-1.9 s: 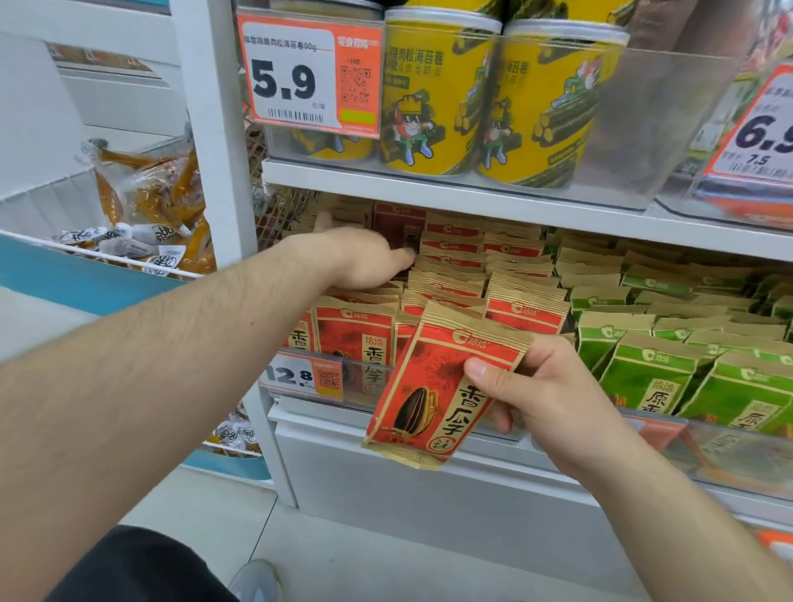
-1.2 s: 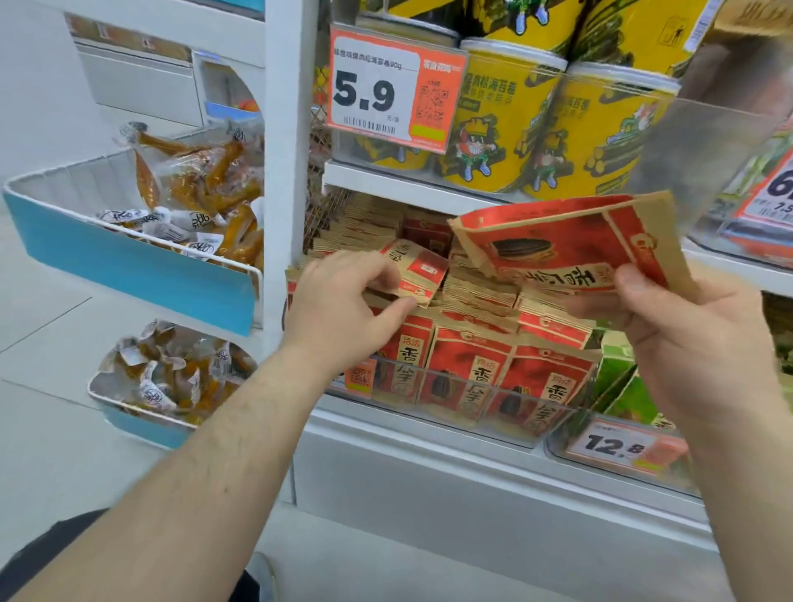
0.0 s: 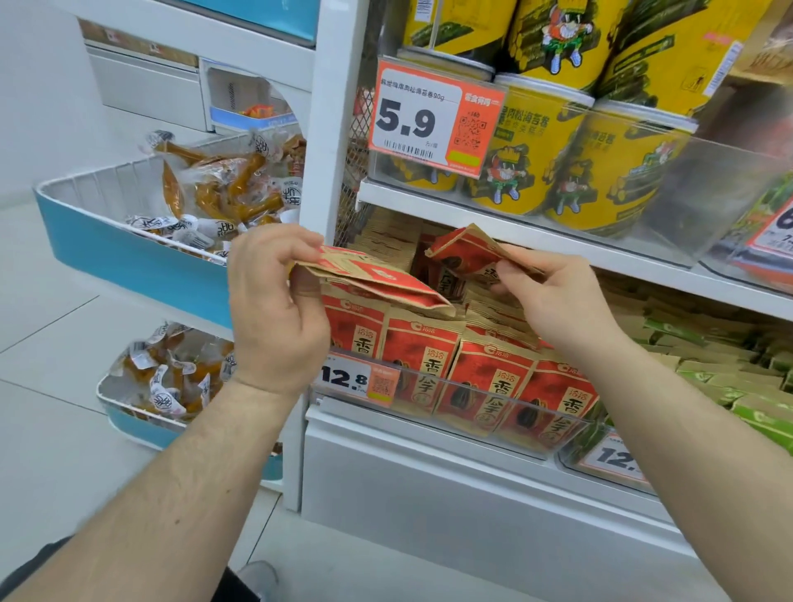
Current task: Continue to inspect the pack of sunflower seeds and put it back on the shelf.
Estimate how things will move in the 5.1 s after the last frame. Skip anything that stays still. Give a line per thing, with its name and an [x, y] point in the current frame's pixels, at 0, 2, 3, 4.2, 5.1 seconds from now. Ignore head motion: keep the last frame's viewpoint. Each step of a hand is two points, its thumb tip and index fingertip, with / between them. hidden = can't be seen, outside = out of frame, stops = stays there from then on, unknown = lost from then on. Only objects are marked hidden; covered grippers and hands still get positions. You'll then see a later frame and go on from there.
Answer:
red sunflower seed pack: [477, 252] [430, 259] [452, 268] stops
red sunflower seed pack: [372, 278] [362, 348] [447, 434] [456, 393] [455, 322]
left hand: [297, 258]/[310, 249] [340, 271]/[360, 273] [441, 334]/[444, 346] [433, 330]/[444, 341] [447, 349]/[456, 343]
right hand: [502, 259]/[490, 241] [435, 272]/[445, 253] [475, 329]/[468, 365] [485, 354]/[476, 389] [467, 417]/[456, 371]

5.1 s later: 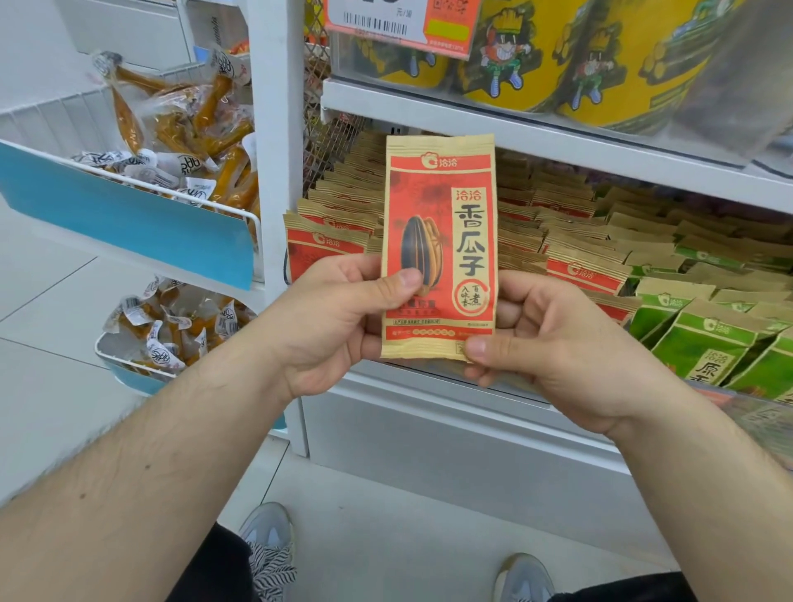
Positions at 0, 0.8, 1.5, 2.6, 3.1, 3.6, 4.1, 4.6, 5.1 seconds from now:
red sunflower seed pack: [440, 248] [438, 232] [450, 318] [451, 300] [447, 308] [455, 309] [481, 274] [454, 284] [468, 307]
left hand: [429, 280]/[443, 275] [409, 293]/[433, 275] [395, 231]/[444, 279] [452, 312]/[453, 290] [434, 301]/[458, 296] [436, 290]/[474, 284] [445, 291]/[467, 307] [435, 291]/[435, 290] [442, 346]/[430, 304]
right hand: [454, 358]/[444, 307] [463, 368]/[440, 292] [406, 370]/[475, 329] [476, 300]/[468, 325] [505, 314]/[467, 342] [517, 311]/[453, 309] [476, 309]/[426, 318] [482, 285]/[469, 322] [474, 314]/[473, 292]

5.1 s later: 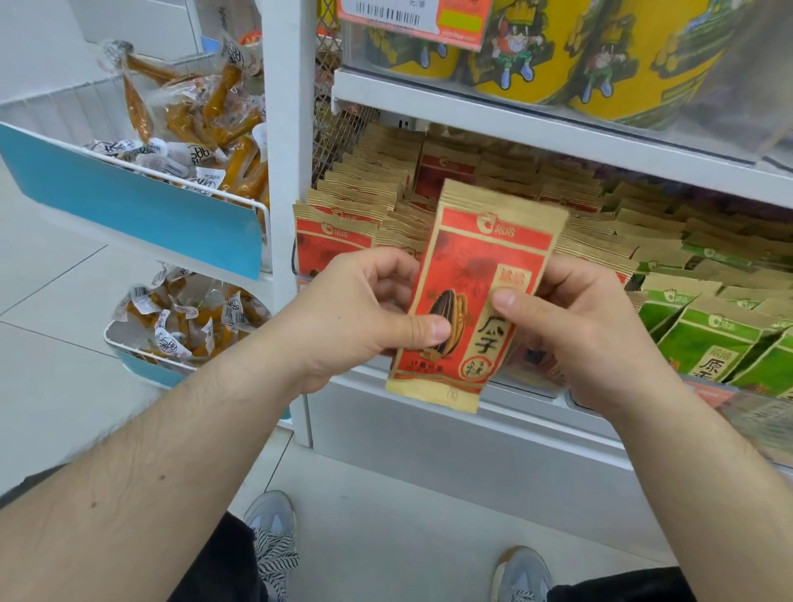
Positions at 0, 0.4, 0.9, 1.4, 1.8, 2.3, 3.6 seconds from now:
red sunflower seed pack: [475, 298] [514, 339] [546, 343] [529, 350] [514, 354] [621, 192] [448, 188]
red sunflower seed pack: hidden hidden hidden [457, 197] [430, 175] [303, 154] [360, 322]
left hand: [448, 336]/[437, 295] [465, 213]/[444, 239] [475, 206]/[438, 214] [443, 186]/[442, 193] [342, 165]/[366, 165] [162, 109]/[172, 81] [393, 210]/[408, 236]
right hand: [480, 305]/[480, 284] [531, 301]/[512, 287] [555, 310]/[543, 295] [535, 315]/[523, 300] [523, 321]/[507, 308] [734, 178]/[671, 203] [500, 195]/[496, 192]

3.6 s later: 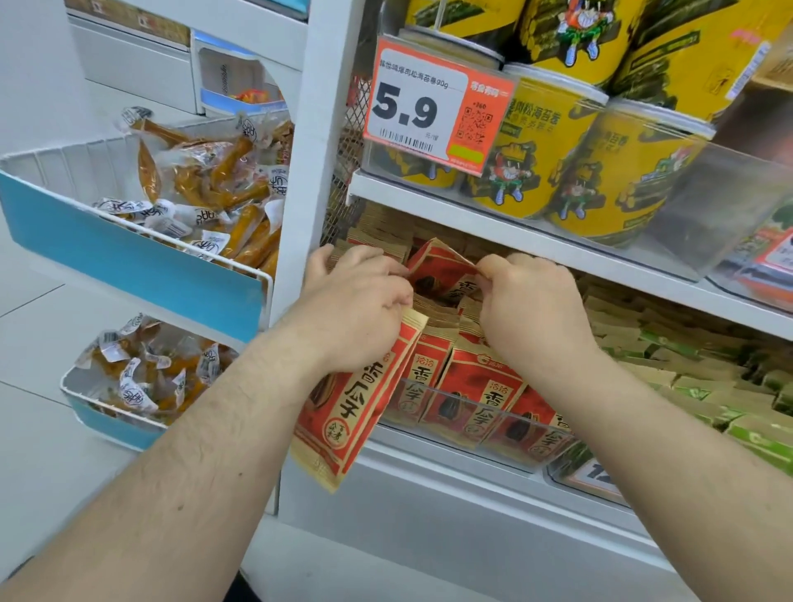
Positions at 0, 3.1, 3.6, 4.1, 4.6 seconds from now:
red sunflower seed pack: [444, 273] [417, 262] [414, 265] [430, 271] [453, 278]
red sunflower seed pack: [357, 397] [380, 405] [380, 404] [392, 380] [400, 423]
left hand: [394, 292]/[408, 318] [400, 299]/[431, 313] [399, 299]/[425, 315] [408, 276]/[421, 304] [413, 304]/[434, 334]
right hand: [490, 284]/[486, 281] [423, 280]/[418, 254] [422, 300]/[416, 258] [415, 294]/[421, 277] [469, 325]/[456, 314]

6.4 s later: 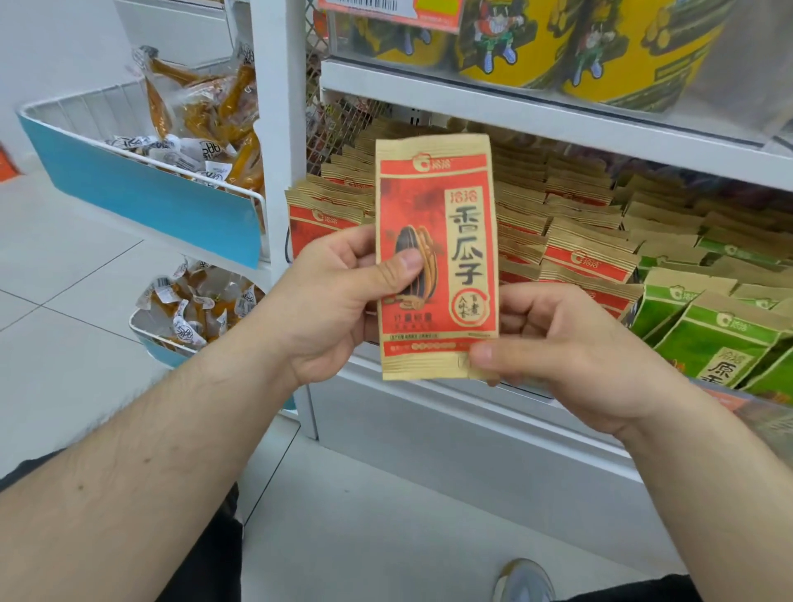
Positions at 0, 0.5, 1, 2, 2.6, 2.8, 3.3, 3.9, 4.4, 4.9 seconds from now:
red sunflower seed pack: [436, 258] [459, 275] [435, 294] [450, 305] [436, 292] [469, 278] [443, 295] [647, 116] [441, 157] [440, 165]
left hand: [425, 264]/[431, 247] [436, 270]/[451, 274] [448, 264]/[463, 273] [437, 277]/[447, 261] [391, 214]/[454, 246] [455, 288]/[446, 252] [432, 291]/[427, 255] [448, 194]/[421, 215] [475, 209]/[433, 239] [406, 199]/[403, 209]
right hand: [464, 359]/[446, 330] [491, 330]/[436, 318] [391, 388]/[477, 373] [478, 299]/[454, 323] [463, 300]/[418, 287] [441, 323]/[396, 339] [487, 267]/[444, 288] [714, 138]/[665, 144] [481, 156]/[463, 136] [454, 154]/[477, 153]

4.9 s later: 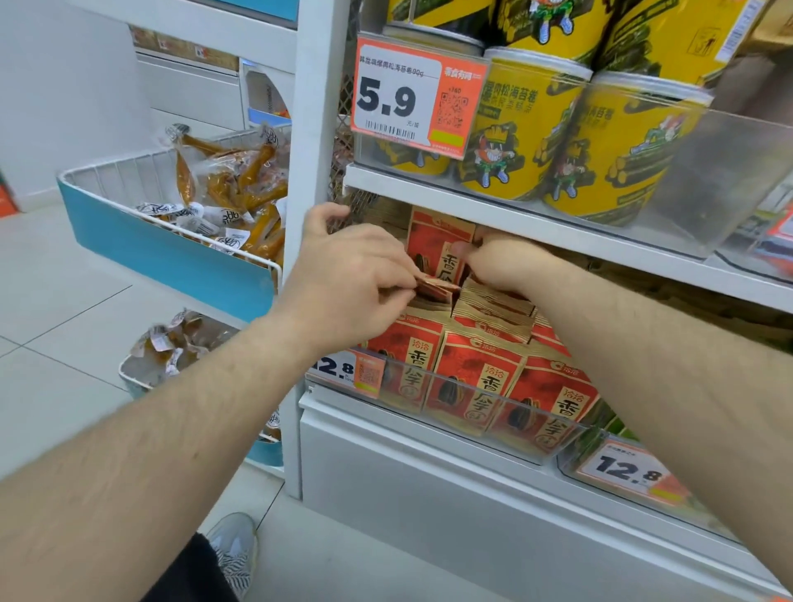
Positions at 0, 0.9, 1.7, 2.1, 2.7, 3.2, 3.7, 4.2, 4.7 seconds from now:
red sunflower seed pack: [440, 246] hidden hidden [416, 263] [441, 263] stops
red sunflower seed pack: [431, 285] [319, 401] [345, 401] [351, 403] [391, 414] [438, 460] [450, 473] [454, 414] [449, 365]
left hand: [414, 282]/[410, 290] [341, 302]/[361, 315] [366, 313]/[388, 320] [371, 315]/[395, 320] [397, 320]/[422, 318] [429, 361]/[435, 364] [440, 365]/[442, 370] [440, 360]/[448, 356] [440, 365]/[455, 363]

